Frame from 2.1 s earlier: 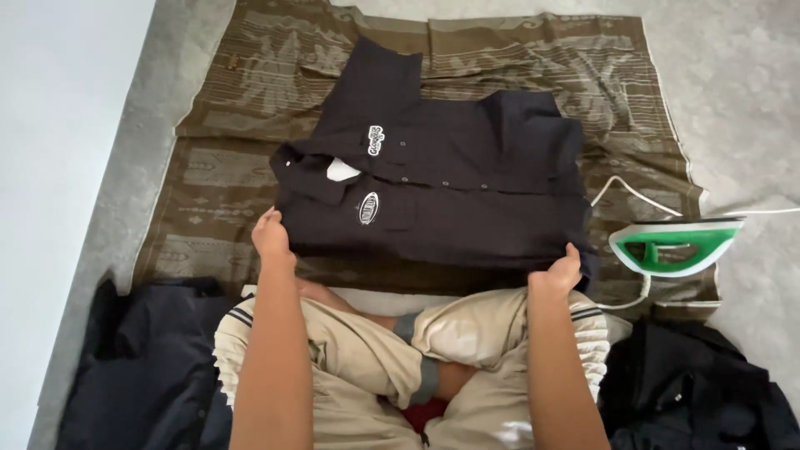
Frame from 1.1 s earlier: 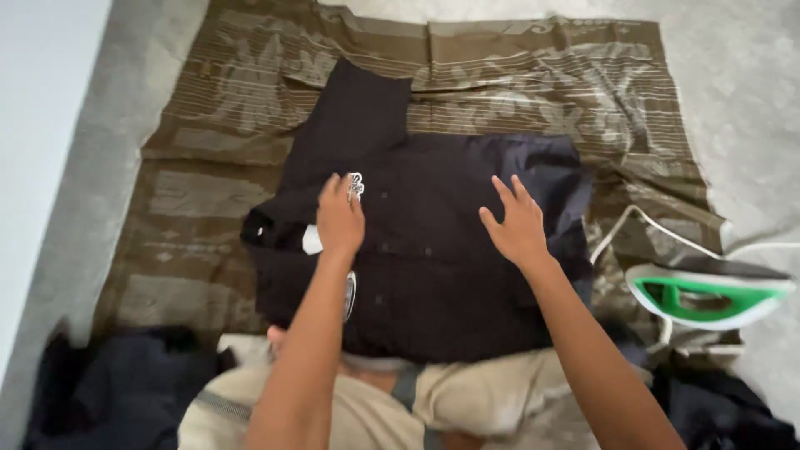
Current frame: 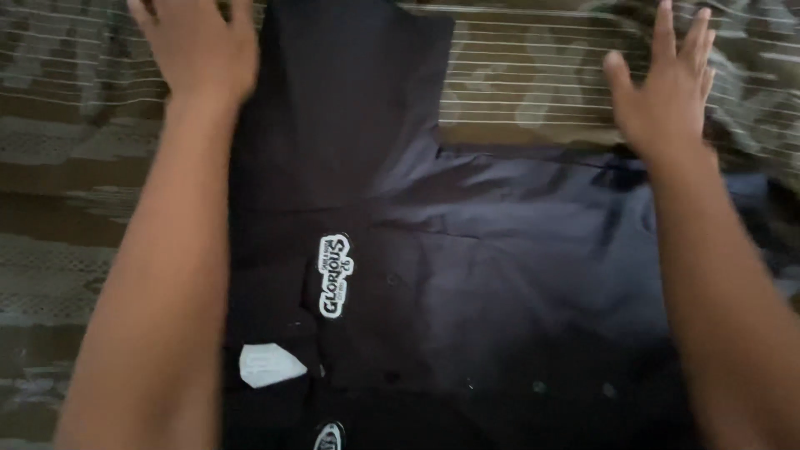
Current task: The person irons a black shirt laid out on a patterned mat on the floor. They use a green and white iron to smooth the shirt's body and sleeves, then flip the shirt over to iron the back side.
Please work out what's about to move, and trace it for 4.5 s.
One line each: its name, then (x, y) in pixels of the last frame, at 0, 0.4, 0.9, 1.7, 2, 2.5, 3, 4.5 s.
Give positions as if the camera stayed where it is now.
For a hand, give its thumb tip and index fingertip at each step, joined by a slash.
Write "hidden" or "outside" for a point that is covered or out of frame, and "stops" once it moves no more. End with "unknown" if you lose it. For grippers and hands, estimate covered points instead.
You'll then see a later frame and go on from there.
black short-sleeved shirt with white patches: (438, 306) (457, 318) (450, 318) (455, 317) (460, 322) (461, 328) (460, 332) (460, 341)
right hand: (602, 71)/(658, 17) (767, 223)/outside (715, 335)/(742, 323) (708, 347)/(738, 328) (729, 356)/(743, 344) (648, 285)/(665, 244) (683, 226)/(699, 195) (672, 245)/(704, 201)

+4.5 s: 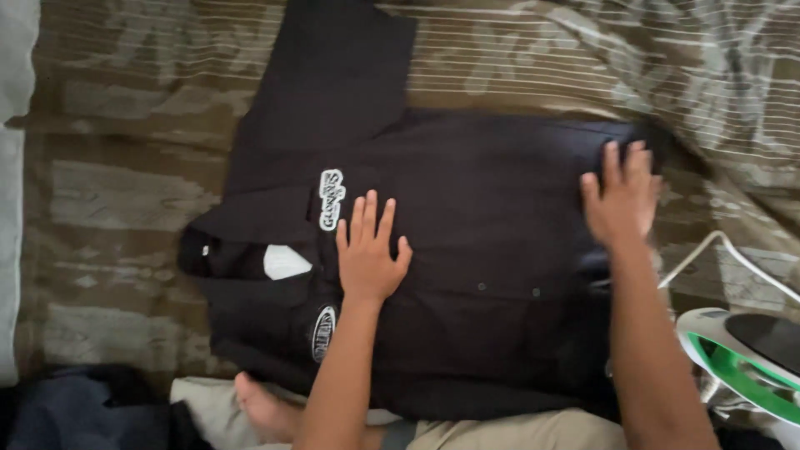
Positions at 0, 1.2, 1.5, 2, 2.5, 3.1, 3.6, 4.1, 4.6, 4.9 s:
black short-sleeved shirt with white patches: (425, 247) (422, 232) (421, 232) (420, 243) (417, 234) stops
green and white iron: (748, 360) (748, 360) (748, 360) (748, 360) (748, 360) (748, 360) (757, 353) (718, 305) (538, 250) (561, 261)
left hand: (402, 239)/(392, 199) (411, 240)/(395, 205) (352, 318)/(343, 278) (395, 355)/(383, 314) (487, 425)/(483, 374) (553, 356)/(567, 316) (547, 343)/(559, 308) (466, 308)/(462, 274) (443, 305)/(431, 267) (439, 303)/(428, 265)
right hand: (584, 176)/(608, 143) (510, 318)/(528, 278) (484, 336)/(493, 301) (489, 372)/(514, 354) (717, 432)/(699, 388) (773, 420)/(795, 418) (752, 360)/(765, 364) (702, 326)/(762, 322) (515, 246)/(554, 232) (548, 258)/(586, 250)

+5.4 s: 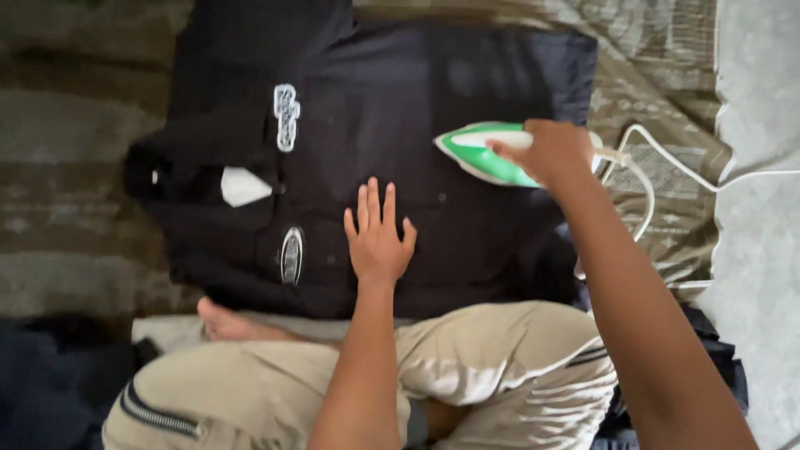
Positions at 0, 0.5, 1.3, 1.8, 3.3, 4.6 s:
green and white iron: (506, 154) (533, 101) (526, 138) (538, 74) (570, 120) (446, 89)
right hand: (490, 144)/(527, 139) (515, 75)/(554, 93) (511, 133)/(551, 134) (526, 43)/(568, 56) (568, 96)/(602, 116) (439, 87)/(481, 73)

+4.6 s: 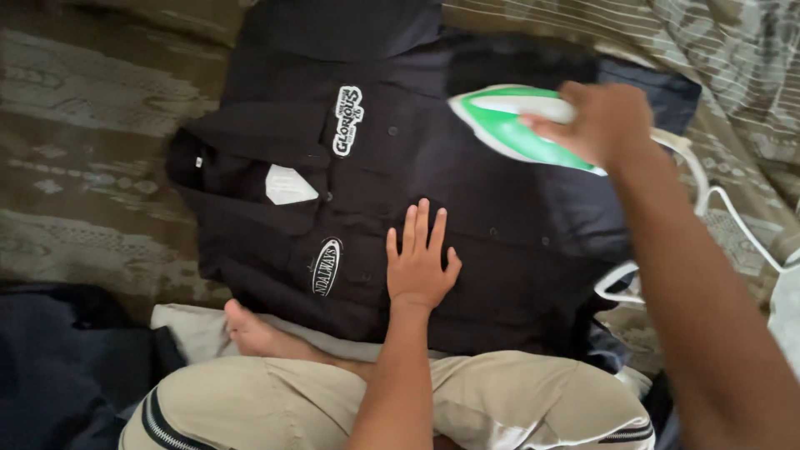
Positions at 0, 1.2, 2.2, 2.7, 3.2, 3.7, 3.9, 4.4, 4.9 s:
green and white iron: (531, 127) (625, 155) (601, 233) (521, 224) (475, 192) (474, 182) (481, 161) (475, 176) (481, 166)
left hand: (450, 251)/(442, 210) (450, 251)/(444, 210) (452, 253)/(444, 212) (374, 242)/(354, 205) stops
right hand: (522, 122)/(567, 111) (626, 126)/(659, 144) (597, 233)/(632, 225) (518, 228)/(550, 207) (462, 187)/(513, 181) (469, 166)/(518, 170) (469, 135)/(520, 152) (466, 163)/(520, 171) (469, 152)/(522, 165)

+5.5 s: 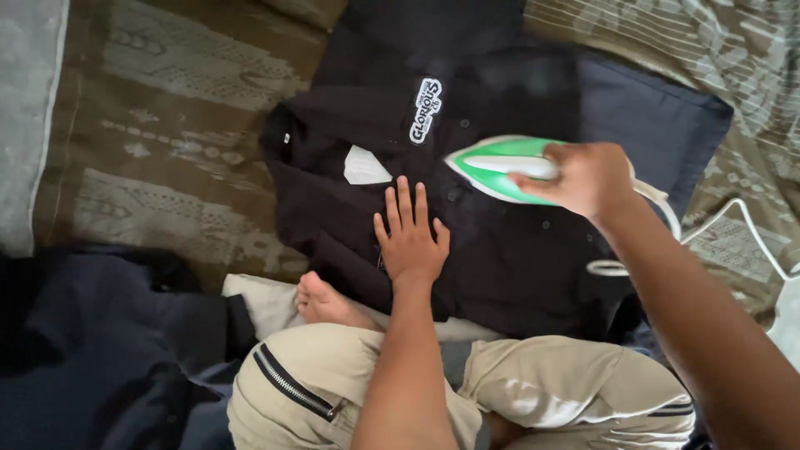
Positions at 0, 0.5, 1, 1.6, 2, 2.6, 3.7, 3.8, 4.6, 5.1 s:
green and white iron: (519, 170) (506, 154) (467, 127) (432, 105) (419, 87) (463, 56) (379, 116) (380, 108) (398, 84) (501, 117)
right hand: (516, 183)/(552, 170) (514, 175)/(549, 155) (442, 124)/(485, 113) (416, 71)/(450, 87) (400, 46)/(440, 71) (469, 9)/(499, 38) (375, 87)/(416, 93) (377, 77)/(418, 88) (369, 57)/(423, 54) (486, 83)/(526, 118)

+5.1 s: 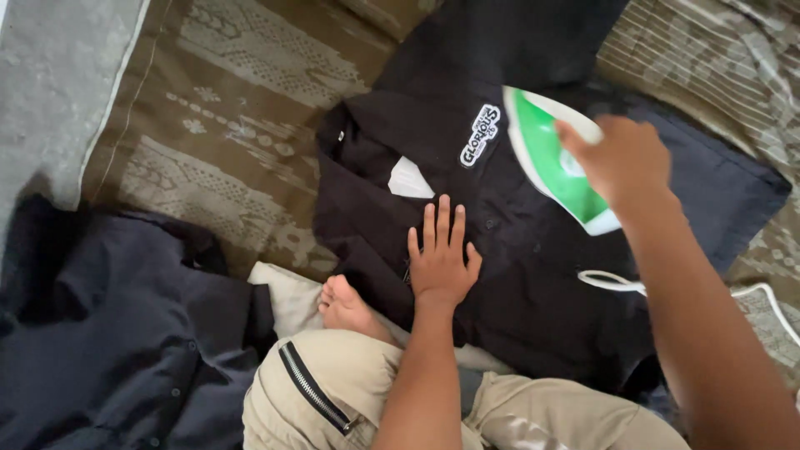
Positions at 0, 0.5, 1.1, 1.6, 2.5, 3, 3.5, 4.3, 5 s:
green and white iron: (562, 156) (632, 186) (645, 176) (738, 234) (735, 234) (728, 240) (693, 276) (736, 229) (672, 181)
right hand: (555, 122)/(588, 161) (637, 154)/(664, 183) (657, 146)/(681, 168) (771, 199)/(793, 234) (753, 201)/(775, 229) (739, 217)/(766, 242) (691, 290)/(724, 287) (750, 203)/(779, 228) (674, 157)/(711, 176)

